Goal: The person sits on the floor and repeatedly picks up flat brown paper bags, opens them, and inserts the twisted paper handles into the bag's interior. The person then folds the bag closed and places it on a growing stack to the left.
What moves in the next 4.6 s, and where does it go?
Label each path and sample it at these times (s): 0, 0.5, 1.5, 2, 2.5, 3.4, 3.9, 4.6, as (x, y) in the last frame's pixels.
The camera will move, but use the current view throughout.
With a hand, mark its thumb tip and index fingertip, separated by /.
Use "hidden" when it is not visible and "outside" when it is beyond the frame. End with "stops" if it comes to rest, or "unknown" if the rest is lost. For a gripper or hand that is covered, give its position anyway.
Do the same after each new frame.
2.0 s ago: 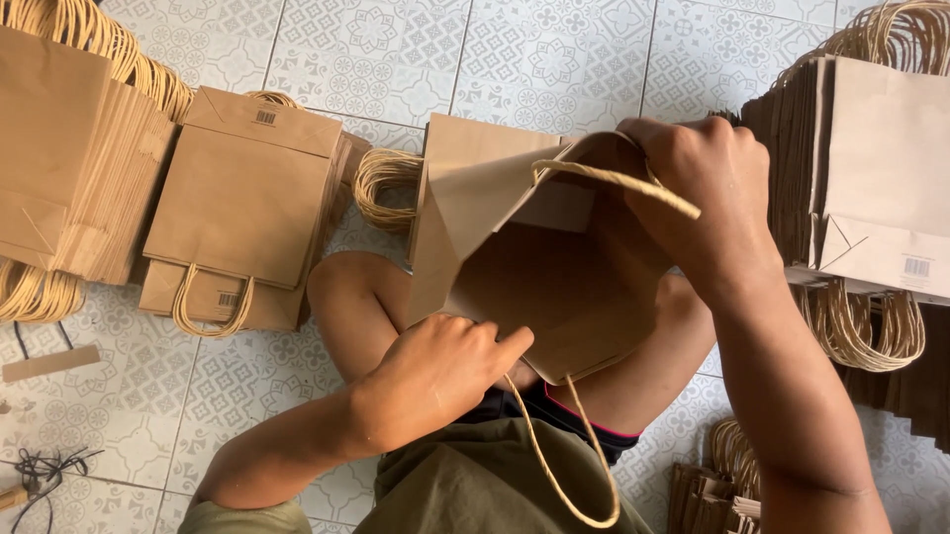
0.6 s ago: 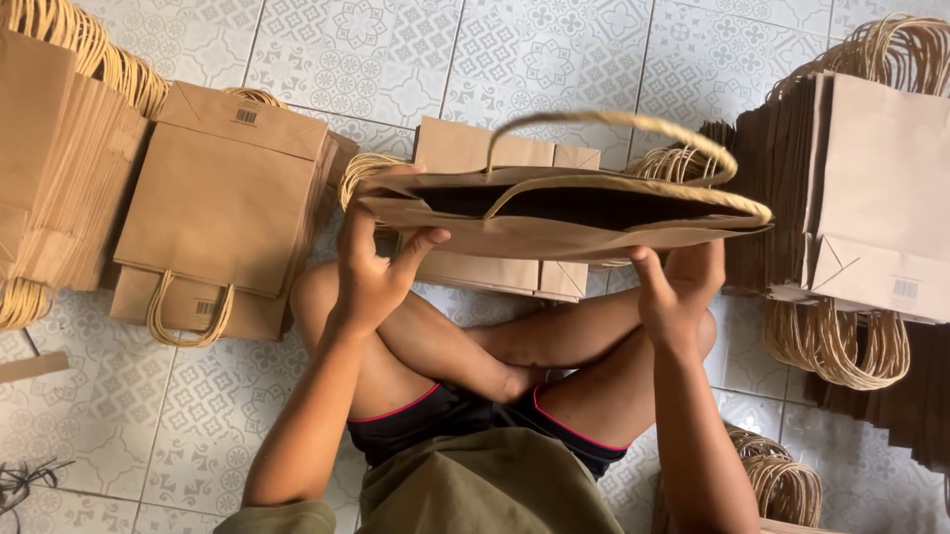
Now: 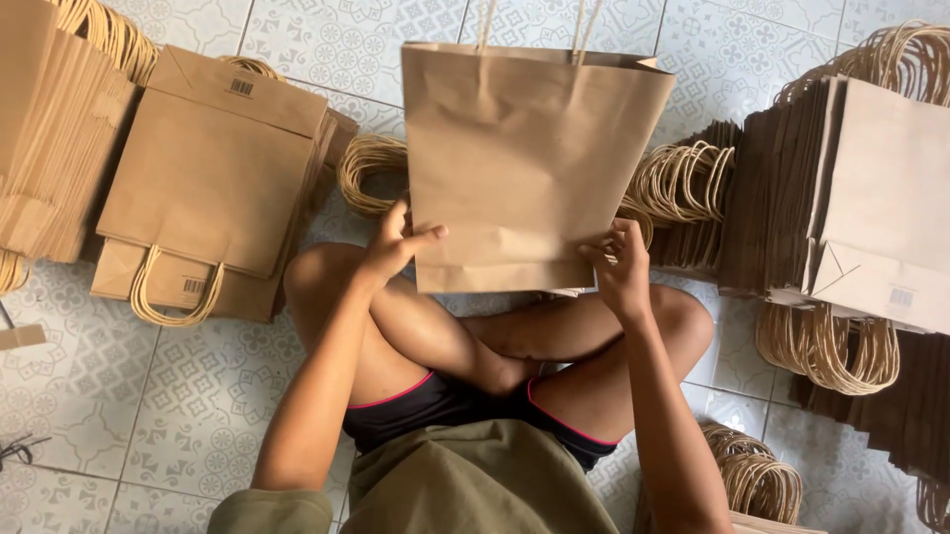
brown paper bag with twisted handles: (522, 171) (492, 158) (521, 281) (523, 226) (502, 210) (500, 196) (499, 223) (499, 223)
brown paper bag with twisted handles: (212, 160) (212, 160) (212, 160) (212, 160) (212, 160) (212, 160) (212, 160) (223, 201)
left hand: (450, 235)/(433, 203) (440, 232)/(435, 211) (328, 186)/(369, 190) (336, 158)/(348, 147) (428, 205)/(410, 176) (429, 200)/(409, 179) (402, 205)/(389, 173) (198, 322)/(198, 313)
right hand: (580, 249)/(603, 229) (548, 286)/(594, 256) (599, 303)/(620, 281) (601, 236)/(631, 209) (581, 232)/(601, 215) (566, 223)/(598, 200) (555, 216)/(584, 183) (286, 175)/(294, 132)

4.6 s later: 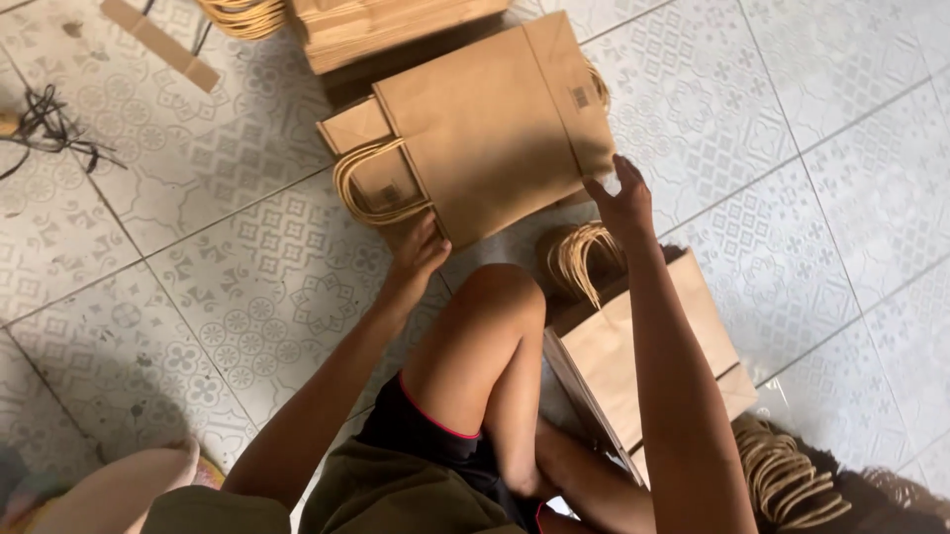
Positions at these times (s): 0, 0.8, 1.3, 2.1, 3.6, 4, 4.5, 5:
brown paper bag with twisted handles: (497, 131) (496, 128) (748, 199) (794, 394) (798, 417) (753, 429) (750, 439) (729, 441)
left hand: (451, 238)/(431, 212) (463, 257)/(419, 222) (668, 325)/(599, 325) (736, 476)/(786, 397) (715, 425)/(727, 379) (665, 392)/(698, 339) (802, 468)/(884, 457) (802, 461)/(810, 449)
right hand: (583, 183)/(617, 159) (600, 179)/(619, 158) (711, 390)/(757, 380) outside outside outside (838, 531)/outside outside

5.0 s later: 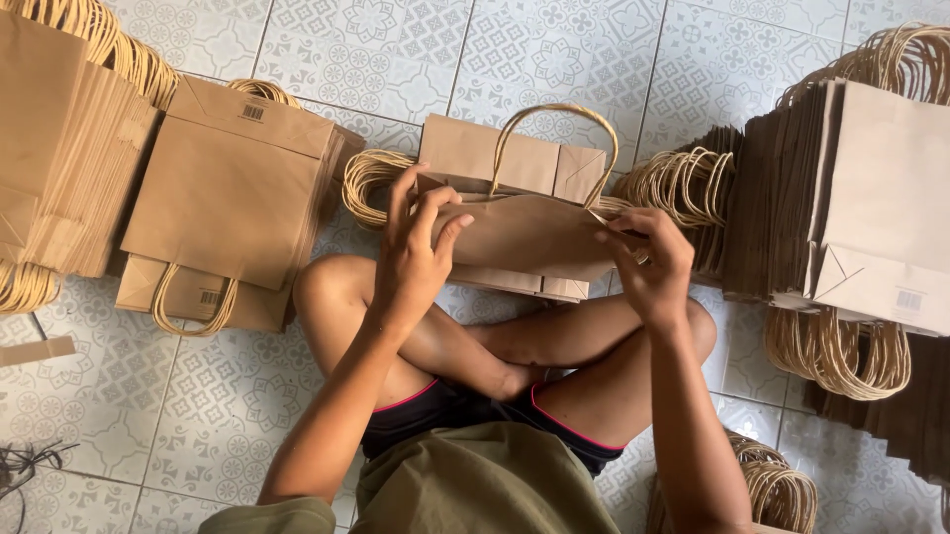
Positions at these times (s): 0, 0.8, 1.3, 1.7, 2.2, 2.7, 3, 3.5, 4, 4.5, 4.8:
brown paper bag with twisted handles: (527, 233) (535, 254) (539, 284) (546, 276) (552, 288) (547, 270) (555, 238) (567, 209) (527, 167) (500, 204) (511, 215)
left hand: (469, 218)/(458, 205) (481, 275)/(484, 246) (498, 322)/(505, 316) (472, 342)/(507, 333) (494, 379)/(489, 369) (486, 320)/(420, 245) (473, 262)/(425, 208) (460, 240)/(426, 197) (454, 256)/(410, 196) (448, 263)/(443, 244) (474, 309)/(468, 282)
right hand: (596, 233)/(612, 225) (595, 253)/(593, 232) (581, 249)/(597, 238) (626, 202)/(629, 189) (645, 189)/(642, 180) (856, 314)/(742, 192) (657, 287)/(682, 234) (599, 261)/(653, 222) (565, 257)/(610, 230) (638, 283)/(642, 243) (601, 315)/(604, 276)

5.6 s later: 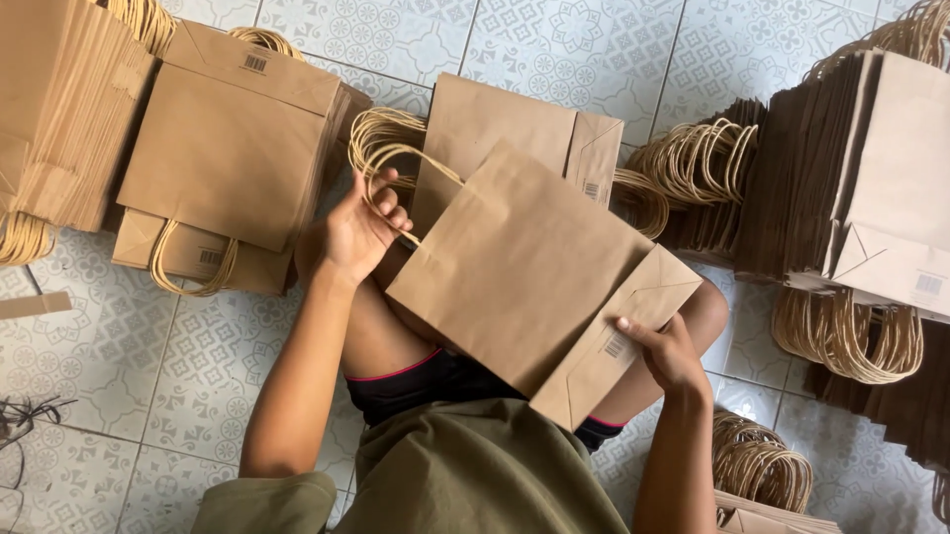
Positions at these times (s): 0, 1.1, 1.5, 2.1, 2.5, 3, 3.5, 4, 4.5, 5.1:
brown paper bag with twisted handles: (537, 282) (516, 173) (518, 175) (516, 172) (512, 164) (532, 171) stops
brown paper bag with twisted handles: (230, 136) (230, 136) (230, 136) (230, 136) (230, 136) (230, 136) (244, 180) (220, 156) (475, 159) (624, 225)
left hand: (351, 171)/(392, 170) (397, 151)/(384, 126) (440, 186)/(425, 158) (438, 187)/(425, 163) (424, 185)/(414, 154) (204, 300)/(188, 286) (206, 319)/(200, 304) (164, 309)/(167, 303) (207, 221)/(181, 230) (486, 317)/(543, 269)
right hand: (619, 325)/(628, 305) (605, 192)/(632, 170) (588, 199)/(613, 176) (580, 204)/(606, 179) (575, 193)/(598, 179) (360, 96)/(359, 92) (297, 140)/(297, 98) (268, 111)/(281, 83) (584, 284)/(582, 247) (615, 316)/(631, 306)

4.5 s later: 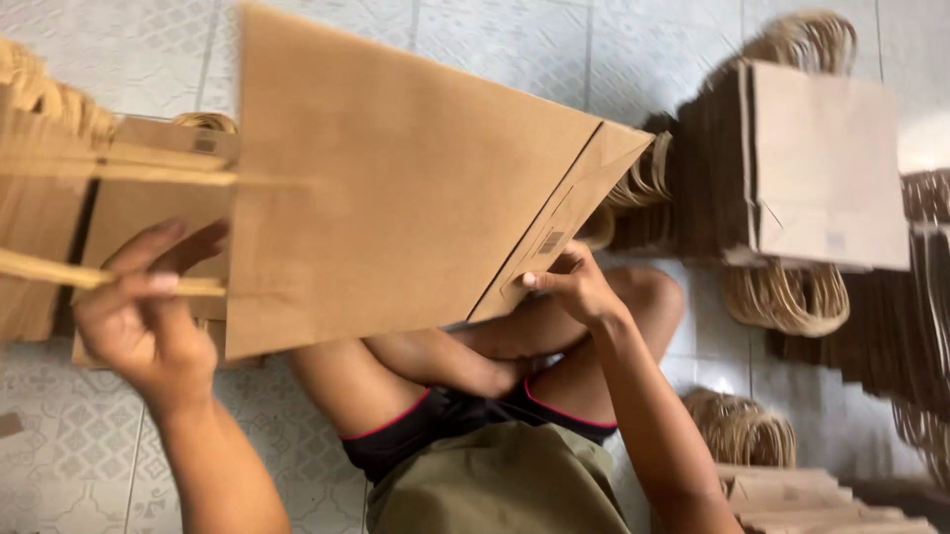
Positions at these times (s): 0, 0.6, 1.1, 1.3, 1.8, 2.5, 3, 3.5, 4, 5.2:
brown paper bag with twisted handles: (416, 193) (559, 233) (495, 266) (496, 250) (490, 234) (481, 235) (479, 243) (502, 267) (551, 141) (513, 217)
left hand: (173, 271)/(150, 279) (446, 314)/(488, 265) (489, 326)/(440, 262) (482, 323)/(435, 252) (449, 307)/(412, 237) (422, 272)/(408, 250) (411, 286)/(411, 262) (435, 348)/(425, 267) (428, 244)/(415, 184) (480, 227)/(478, 205)
right hand: (531, 283)/(524, 251) (566, 311)/(579, 300) (583, 315)/(583, 318) (598, 312)/(591, 314) (576, 307)/(586, 283) (579, 287)/(559, 296) (581, 287)/(572, 281) (570, 303)/(573, 270) (611, 193)/(637, 160) (599, 237)/(586, 240)

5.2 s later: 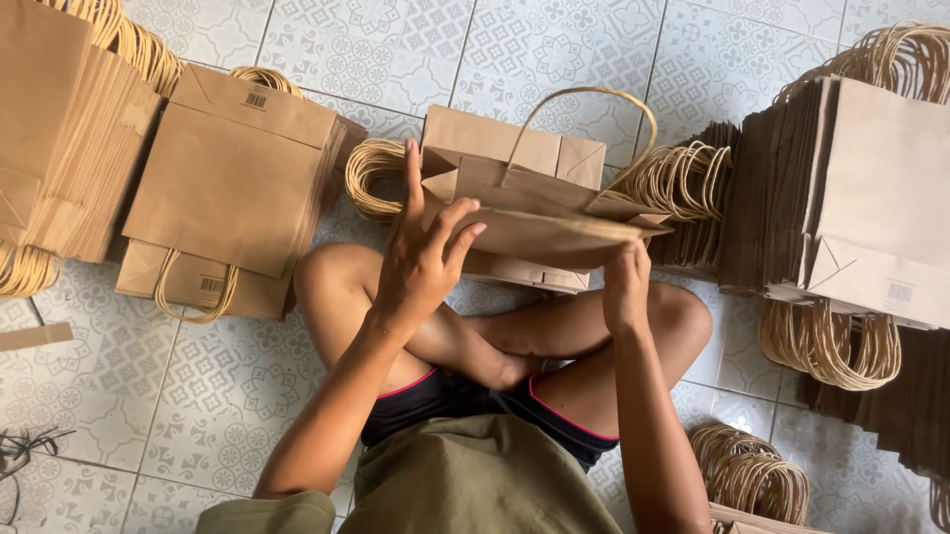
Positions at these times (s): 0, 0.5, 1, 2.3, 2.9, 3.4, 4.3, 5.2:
brown paper bag with twisted handles: (534, 211) (518, 237) (520, 285) (567, 296) (568, 251) (577, 209) (533, 222) (508, 296)
left hand: (482, 220)/(482, 197) (462, 229)/(455, 232) (500, 305)/(493, 301) (513, 346)/(509, 331) (477, 258)/(430, 219) (456, 224)/(415, 192) (454, 244)/(439, 268) (342, 280)/(390, 270)
right hand: (620, 246)/(606, 247) (608, 257)/(595, 238) (561, 273)/(564, 271) (611, 248)/(616, 235) (663, 301)/(679, 260) (634, 258)/(674, 246) (566, 275)/(613, 250) (592, 367)/(597, 344)

